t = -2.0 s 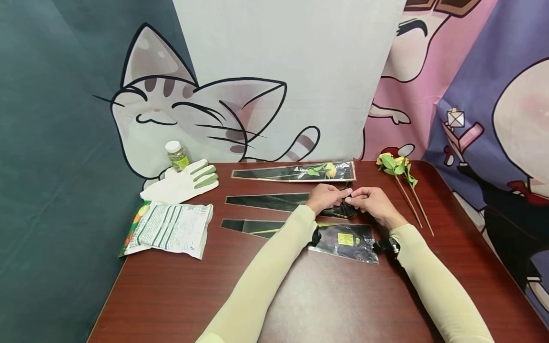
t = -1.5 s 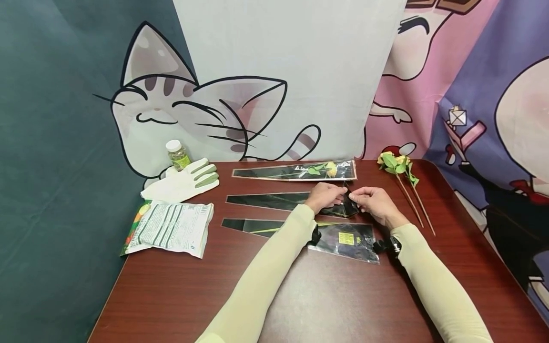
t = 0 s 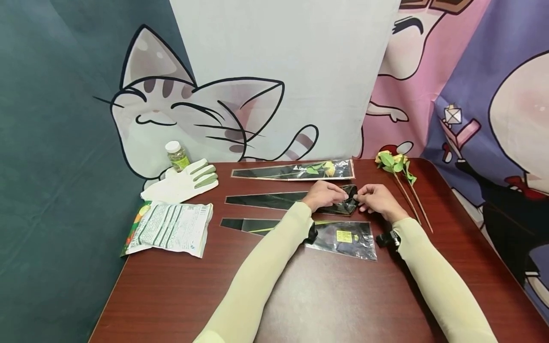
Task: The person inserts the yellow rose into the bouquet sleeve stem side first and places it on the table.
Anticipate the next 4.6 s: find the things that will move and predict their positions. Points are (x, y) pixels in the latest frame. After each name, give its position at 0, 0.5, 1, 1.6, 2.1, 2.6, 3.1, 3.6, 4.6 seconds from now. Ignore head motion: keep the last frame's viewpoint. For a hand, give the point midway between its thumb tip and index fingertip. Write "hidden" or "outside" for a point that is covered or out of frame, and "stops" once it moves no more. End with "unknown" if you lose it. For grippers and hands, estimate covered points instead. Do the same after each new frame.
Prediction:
yellow rose: (394, 173) (394, 173) (394, 173) (394, 173) (394, 173) (394, 174) (392, 175) (385, 170) (389, 157)
right hand: (357, 198) (357, 198) (373, 190) (395, 185) (409, 189) (406, 200) (400, 203) (389, 197) (371, 180)

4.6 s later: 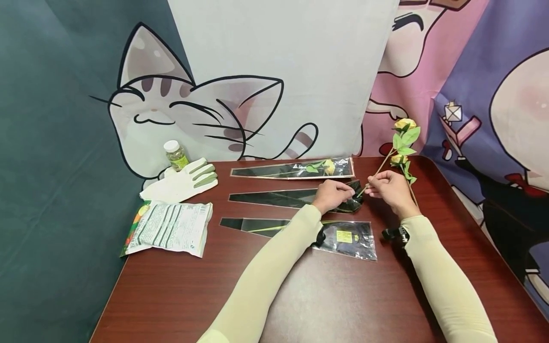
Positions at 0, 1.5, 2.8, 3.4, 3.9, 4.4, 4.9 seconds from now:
yellow rose: (389, 155) (388, 165) (386, 164) (382, 167) (380, 169) stops
left hand: (355, 193) (354, 188) (352, 185) (353, 182) stops

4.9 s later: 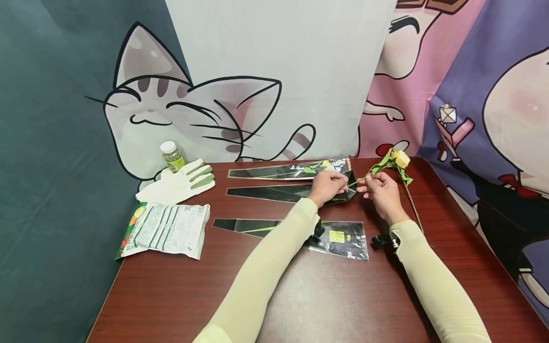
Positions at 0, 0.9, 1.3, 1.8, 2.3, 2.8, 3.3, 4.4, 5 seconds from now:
yellow rose: (376, 171) (367, 176) (367, 177) (366, 177) (360, 181) (357, 183) (358, 182) (350, 185) (349, 185)
right hand: (368, 177) (359, 179) (363, 178) (362, 178) (355, 183) (357, 183) (365, 178) (356, 183) (366, 180)

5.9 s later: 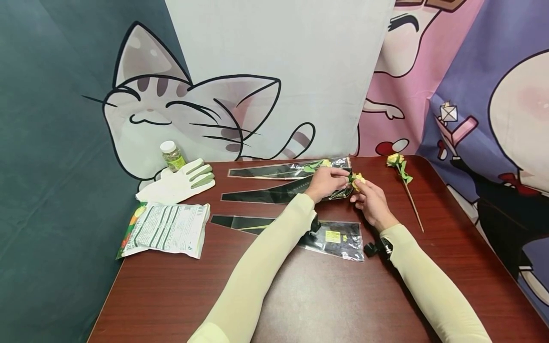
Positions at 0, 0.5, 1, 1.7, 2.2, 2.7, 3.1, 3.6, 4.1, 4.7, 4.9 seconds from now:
yellow rose: (343, 189) (343, 188) (340, 189) (338, 190) (338, 191) (335, 193) (334, 193) (334, 193) (333, 194) (330, 195) (325, 195)
right hand: (354, 180) (357, 178) (354, 178) (354, 182) (350, 184) (346, 185) (345, 186) (344, 187) (342, 188) (349, 185) (351, 186)

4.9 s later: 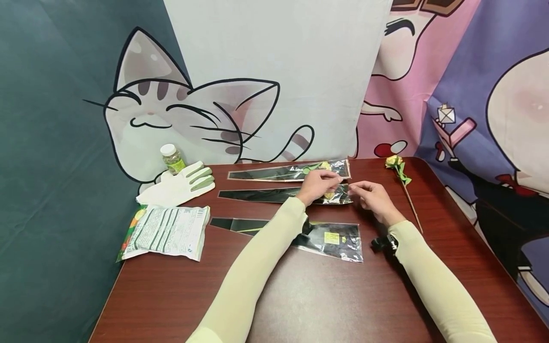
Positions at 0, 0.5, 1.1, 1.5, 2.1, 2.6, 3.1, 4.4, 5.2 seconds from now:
black and clear bouquet sleeve: (286, 195) (290, 196) (290, 197) (291, 196) (295, 196) stops
left hand: (343, 179) (315, 181) (310, 191) (310, 189) (311, 190) (307, 185) (303, 203) (316, 233) (315, 232)
right hand: (350, 187) (349, 185) (345, 186) (347, 184) (352, 191) (365, 185) (361, 197) (352, 227) (358, 236)

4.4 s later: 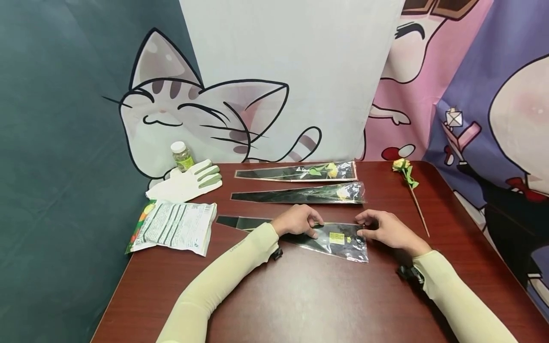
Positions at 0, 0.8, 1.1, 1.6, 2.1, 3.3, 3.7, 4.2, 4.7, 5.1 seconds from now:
left hand: (321, 233) (320, 232) (321, 231) (321, 230) (329, 232) (359, 233) (359, 231) stops
right hand: (357, 228) (363, 237) (364, 238) (363, 230) (364, 228) (363, 231) (362, 231) (357, 232) (361, 230) (365, 232)

